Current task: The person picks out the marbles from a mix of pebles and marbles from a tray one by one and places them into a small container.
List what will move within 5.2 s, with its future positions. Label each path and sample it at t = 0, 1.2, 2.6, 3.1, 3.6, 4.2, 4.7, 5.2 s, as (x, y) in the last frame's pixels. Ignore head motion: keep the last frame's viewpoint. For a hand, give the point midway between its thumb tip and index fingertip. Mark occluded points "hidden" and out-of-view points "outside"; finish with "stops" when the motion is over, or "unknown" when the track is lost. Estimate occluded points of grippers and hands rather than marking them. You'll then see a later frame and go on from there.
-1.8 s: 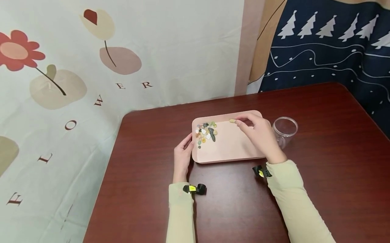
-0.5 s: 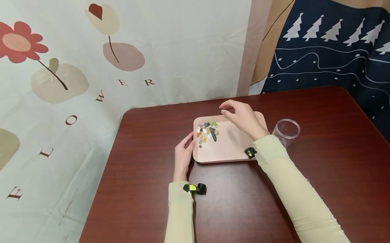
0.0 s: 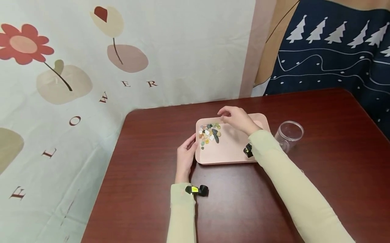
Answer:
yellow marble: (219, 128) (219, 128) (219, 127) (220, 128) (224, 127) (232, 132) (239, 133) (246, 134)
right hand: (215, 116) (215, 126) (215, 130) (216, 129) (217, 128) (224, 132) (231, 134) (238, 134)

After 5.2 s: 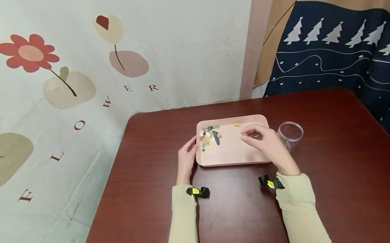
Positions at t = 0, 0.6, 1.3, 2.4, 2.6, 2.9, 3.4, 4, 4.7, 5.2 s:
yellow marble: (244, 135) (250, 133) (267, 128) (293, 123) (295, 123) (299, 123) (303, 124) (302, 124) (300, 125) (298, 126)
right hand: (236, 136) (244, 134) (261, 129) (288, 123) (291, 122) (294, 122) (297, 124) (296, 124) stops

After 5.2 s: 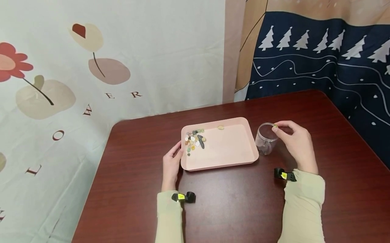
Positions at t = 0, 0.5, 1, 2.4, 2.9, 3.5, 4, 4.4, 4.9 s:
right hand: (270, 126) (270, 126) (270, 126) (273, 122) (272, 120) (259, 121) (249, 122) (238, 126) (224, 133)

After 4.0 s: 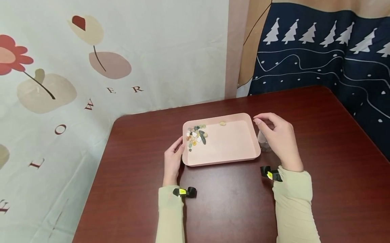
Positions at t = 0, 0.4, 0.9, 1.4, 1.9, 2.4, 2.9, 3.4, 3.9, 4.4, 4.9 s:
right hand: (252, 118) (240, 123) (226, 130) (218, 125) (209, 121) (208, 119) (205, 121) (201, 125) (201, 127) (199, 128) (198, 129)

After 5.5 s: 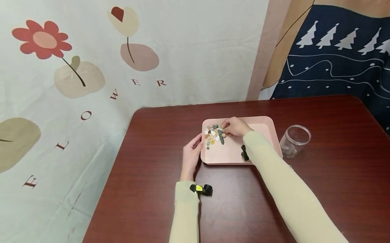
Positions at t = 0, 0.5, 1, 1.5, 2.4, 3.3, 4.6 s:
green marble: (223, 127) (224, 126) (226, 123) (229, 121) (238, 124) (247, 132) (276, 131)
right hand: (217, 130) (219, 129) (221, 123) (223, 120) (231, 125) (241, 133) (271, 131)

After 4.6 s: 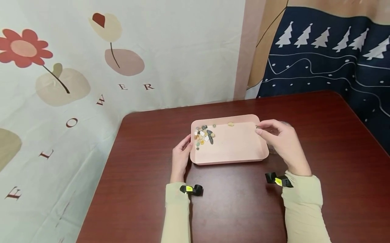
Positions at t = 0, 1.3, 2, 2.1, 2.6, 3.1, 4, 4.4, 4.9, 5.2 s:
green marble: (258, 128) (286, 122) (291, 120) (291, 120) hidden hidden hidden hidden hidden hidden
right hand: (253, 128) (281, 122) (286, 119) (287, 119) (286, 121) (282, 125) (284, 123) (283, 123) (284, 122) (286, 121)

